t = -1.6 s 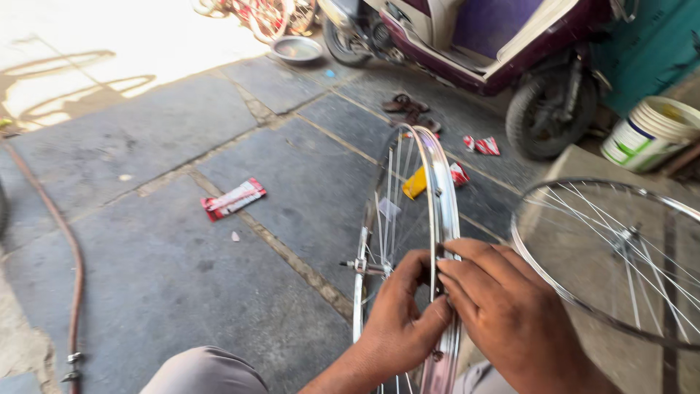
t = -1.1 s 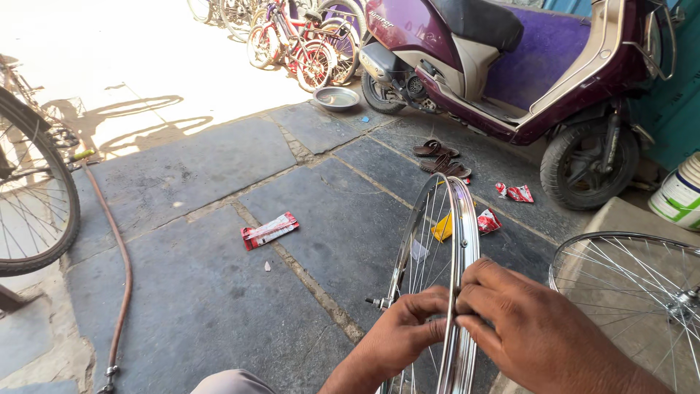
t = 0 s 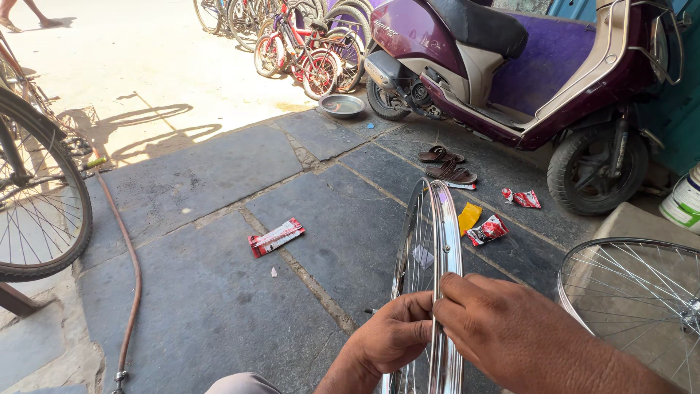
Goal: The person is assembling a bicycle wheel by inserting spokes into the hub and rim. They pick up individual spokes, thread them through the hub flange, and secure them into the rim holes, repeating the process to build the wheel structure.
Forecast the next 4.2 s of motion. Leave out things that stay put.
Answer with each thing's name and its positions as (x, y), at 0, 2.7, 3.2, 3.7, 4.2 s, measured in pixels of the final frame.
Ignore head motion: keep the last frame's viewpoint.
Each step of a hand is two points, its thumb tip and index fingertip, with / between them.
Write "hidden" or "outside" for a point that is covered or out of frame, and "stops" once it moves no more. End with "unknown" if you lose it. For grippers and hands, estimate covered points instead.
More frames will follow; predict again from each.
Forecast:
partly laced chrome bicycle wheel: (424, 304) (427, 284) (430, 321) hidden hidden
left hand: (436, 321)/(454, 310) (436, 192)/(432, 219) (433, 204)/(438, 223) unknown
right hand: (446, 341)/(453, 322) outside/(432, 374) outside outside outside

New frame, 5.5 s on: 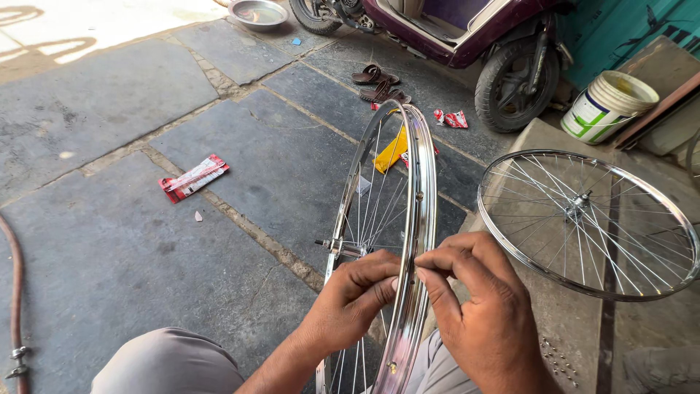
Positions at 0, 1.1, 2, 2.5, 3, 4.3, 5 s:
partly laced chrome bicycle wheel: (380, 250) (357, 250) (358, 224) (362, 217) (354, 227) (359, 239) (359, 237)
small metal spoke nipple: (415, 264) (390, 267) hidden hidden hidden hidden hidden
left hand: (398, 280)/(413, 275) (387, 278)/(400, 276) (388, 263)/(396, 261) (381, 260)/(388, 255) (379, 260)/(396, 253) (376, 272)/(395, 258) (377, 263)/(395, 258)
right hand: (421, 273)/(426, 260) (396, 285)/(404, 268) (410, 262)/(413, 245) (407, 256)/(403, 237) (393, 268)/(400, 255) (387, 286)/(397, 276) (385, 287)/(390, 271)

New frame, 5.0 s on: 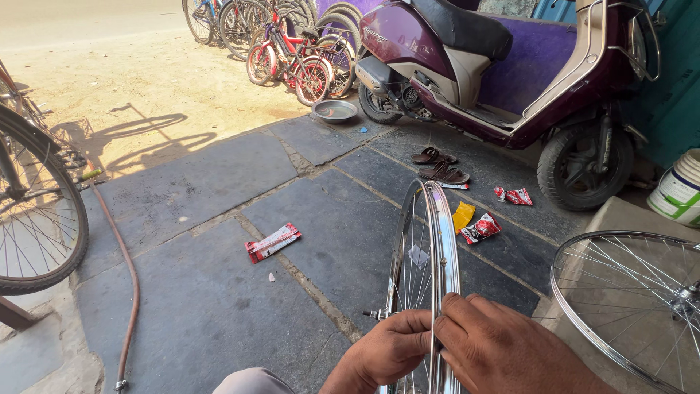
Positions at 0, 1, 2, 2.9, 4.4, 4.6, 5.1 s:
partly laced chrome bicycle wheel: (421, 306) (422, 309) (418, 296) (382, 300) (385, 303) (394, 303) (385, 300)
thin steel spoke: hidden (454, 306) (490, 338) (490, 329) (490, 327) (479, 328) (488, 342)
left hand: (438, 333)/(455, 331) (432, 327)/(426, 303) (411, 352)/(400, 305) (410, 298)/(412, 290) (413, 307)/(429, 296) stops
right hand: (446, 357)/(450, 342) (473, 320)/(480, 309) (440, 316)/(431, 315) (453, 317)/(439, 316) (465, 324)/(462, 316) (461, 330)/(451, 338) (454, 334)/(443, 324)

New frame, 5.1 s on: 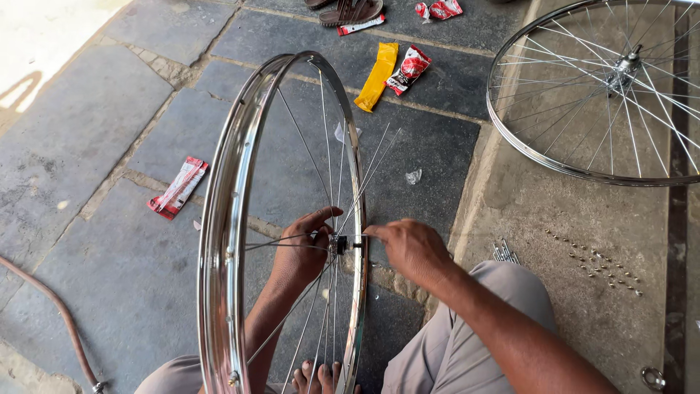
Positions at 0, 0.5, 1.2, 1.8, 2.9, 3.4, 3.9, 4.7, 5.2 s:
partly laced chrome bicycle wheel: (290, 243) (295, 243) (290, 246) (294, 246) (305, 252) (318, 259) (288, 224) (325, 243) (304, 279)
thin steel spoke: (421, 234) (422, 238) (432, 213) (370, 324) (343, 205) (350, 175) hidden hidden hidden
left hand: (322, 233)/(340, 212) (323, 232)/(342, 214) (330, 232)/(341, 224) (340, 237)/(342, 217) (257, 125)/(287, 138) (273, 175)/(307, 140) (206, 232)/(209, 218) (329, 326)/(310, 265) (341, 342)/(335, 295)
right hand: (383, 241)/(371, 233) (383, 241)/(370, 235) (393, 226)/(376, 224) (369, 338)/(363, 316) (328, 188)/(329, 178) (334, 163)/(334, 158) (425, 225)/(426, 207) (556, 233)/(565, 234) (479, 249)/(489, 213)

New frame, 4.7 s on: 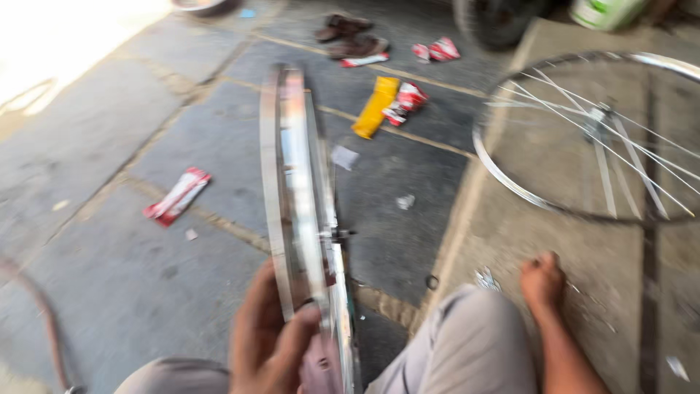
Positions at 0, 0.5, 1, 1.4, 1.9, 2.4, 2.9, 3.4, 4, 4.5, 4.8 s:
partly laced chrome bicycle wheel: (312, 241) (291, 264) (262, 286) (256, 293) (270, 283) (267, 284) (272, 281) (277, 278) (287, 274) (293, 272) (286, 256)
small metal spoke nipple: hidden (438, 246) (276, 301) (276, 294) hidden hidden hidden hidden hidden hidden hidden
left hand: (310, 313)/(297, 260) (320, 318)/(317, 280) (312, 336)/(309, 293) (304, 341)/(301, 290) (307, 314)/(324, 304) (292, 305)/(314, 286) (296, 302)/(320, 283) (303, 295)/(330, 275) (308, 284)/(335, 273) (283, 230)/(303, 226) (263, 140)/(282, 151)
right hand: (528, 259)/(536, 260) (445, 254)/(455, 223) (285, 312)/(284, 295) (302, 338)/(280, 306) (293, 337)/(295, 307) (298, 340)/(303, 314) (303, 335)/(305, 310) (300, 335)/(308, 310) (310, 321)/(317, 303) (291, 339)/(290, 311) (300, 374)/(296, 333)

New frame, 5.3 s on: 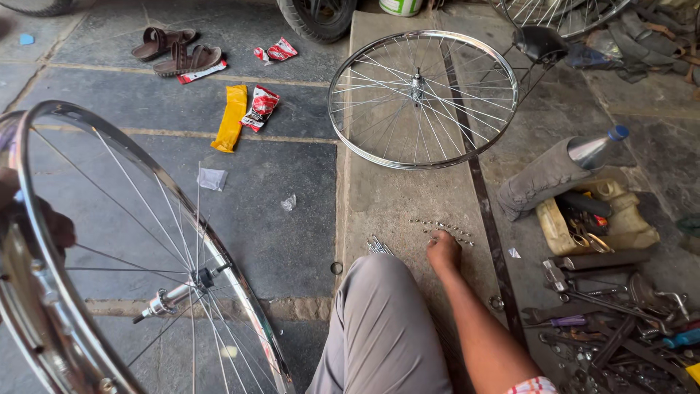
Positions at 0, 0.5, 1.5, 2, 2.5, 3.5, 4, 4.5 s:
partly laced chrome bicycle wheel: (148, 287) (147, 288) (111, 368) (104, 379) (106, 372) (92, 383) (102, 372) (97, 376)
left hand: (40, 195)/(64, 190) (18, 243)/(57, 237) (202, 376)/(190, 338) (194, 375)/(183, 338) (179, 356)/(184, 331) (141, 368)/(168, 338) (141, 364)/(171, 335) (138, 365)/(172, 327)
right hand: (430, 239)/(432, 234) (424, 229)/(427, 226) (159, 364)/(149, 347) (172, 392)/(136, 369) outside/(120, 387) outside (163, 388)/(163, 378) (164, 393)/(148, 388)

